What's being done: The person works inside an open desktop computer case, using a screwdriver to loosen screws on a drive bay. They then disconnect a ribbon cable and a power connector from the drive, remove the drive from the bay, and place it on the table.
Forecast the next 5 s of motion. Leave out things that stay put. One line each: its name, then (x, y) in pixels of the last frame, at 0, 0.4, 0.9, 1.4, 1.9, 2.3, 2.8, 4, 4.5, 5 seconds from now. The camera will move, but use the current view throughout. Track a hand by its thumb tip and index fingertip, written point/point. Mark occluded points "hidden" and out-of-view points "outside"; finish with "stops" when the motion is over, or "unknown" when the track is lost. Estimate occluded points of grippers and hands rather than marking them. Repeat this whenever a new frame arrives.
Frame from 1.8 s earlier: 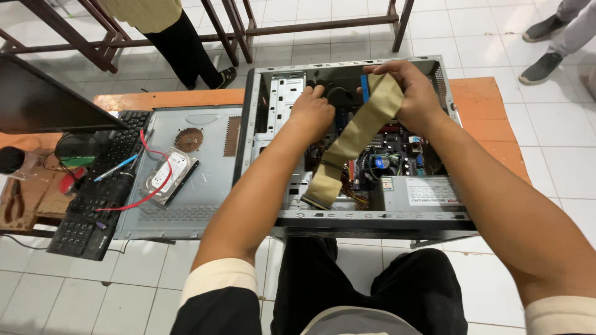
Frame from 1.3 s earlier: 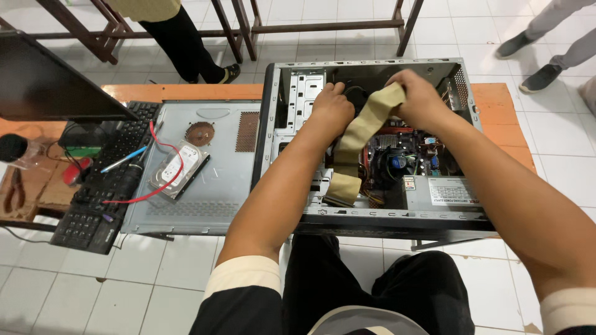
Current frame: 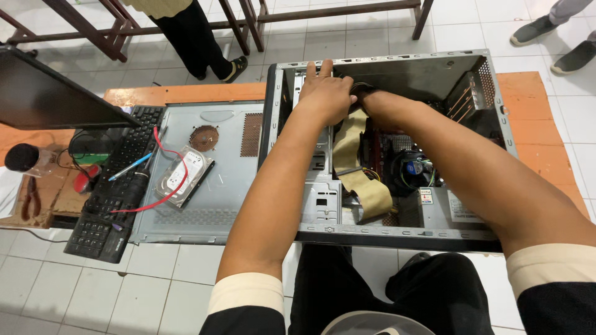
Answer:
right hand: (370, 124)/(357, 110) (371, 123)/(357, 104) (372, 117)/(359, 104) (372, 122)/(370, 114) (370, 120)/(365, 109) (374, 115)/(362, 106) (368, 112)/(358, 106) (373, 116)/(365, 109) (378, 113)/(369, 104) (374, 123)/(382, 120)

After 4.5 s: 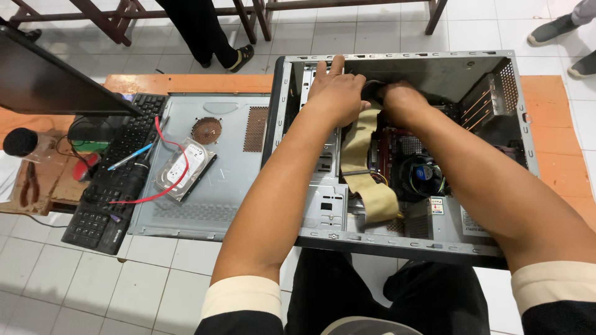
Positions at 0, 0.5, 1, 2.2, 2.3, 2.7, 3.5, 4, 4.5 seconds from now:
beige ribbon cable: (354, 158) (355, 159) (355, 159) (352, 162) (354, 161) (354, 159) (382, 151) (366, 150) (363, 151)
right hand: (388, 113)/(379, 104) (383, 124)/(392, 121) (378, 123)/(389, 122) (384, 122)/(387, 116) (380, 121)/(386, 114) (391, 122)/(393, 116) (405, 209)/(410, 207) (405, 200)/(407, 206) (393, 205)/(398, 212)

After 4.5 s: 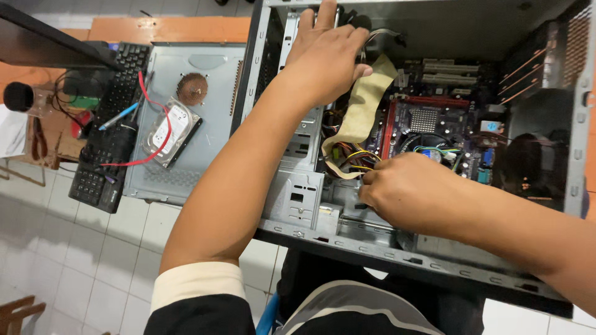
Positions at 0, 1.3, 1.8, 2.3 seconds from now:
right hand: (381, 196)/(385, 205) (387, 207)/(390, 212) (374, 205)/(379, 210) (368, 216)/(375, 220)

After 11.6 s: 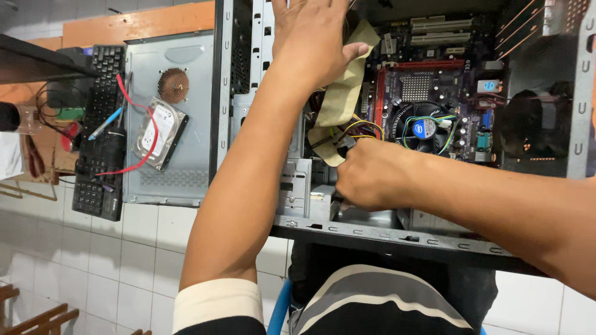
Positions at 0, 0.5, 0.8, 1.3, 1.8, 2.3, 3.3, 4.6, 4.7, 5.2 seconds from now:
right hand: (342, 205)/(362, 190) (347, 185)/(358, 187) (351, 194)/(363, 188) (353, 184)/(357, 187) (354, 187)/(356, 189) (351, 190)/(352, 192) (354, 191)/(355, 194) stops

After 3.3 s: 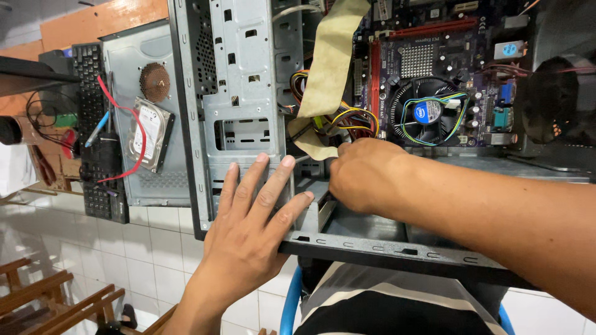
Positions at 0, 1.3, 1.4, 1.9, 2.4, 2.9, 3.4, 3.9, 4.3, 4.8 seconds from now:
left hand: (291, 226)/(308, 194) (301, 227)/(315, 195) (297, 228)/(313, 195) (299, 231)/(309, 196) (302, 230)/(308, 198) (302, 234)/(308, 198) (304, 230)/(308, 196) stops
right hand: (348, 189)/(350, 191) (345, 188)/(345, 195) (346, 188)/(347, 196) (343, 188)/(347, 196) (343, 188)/(347, 195) (350, 185)/(352, 190) (365, 169)/(373, 180) (351, 202)/(359, 182) (351, 182)/(359, 187) (351, 185)/(351, 193)

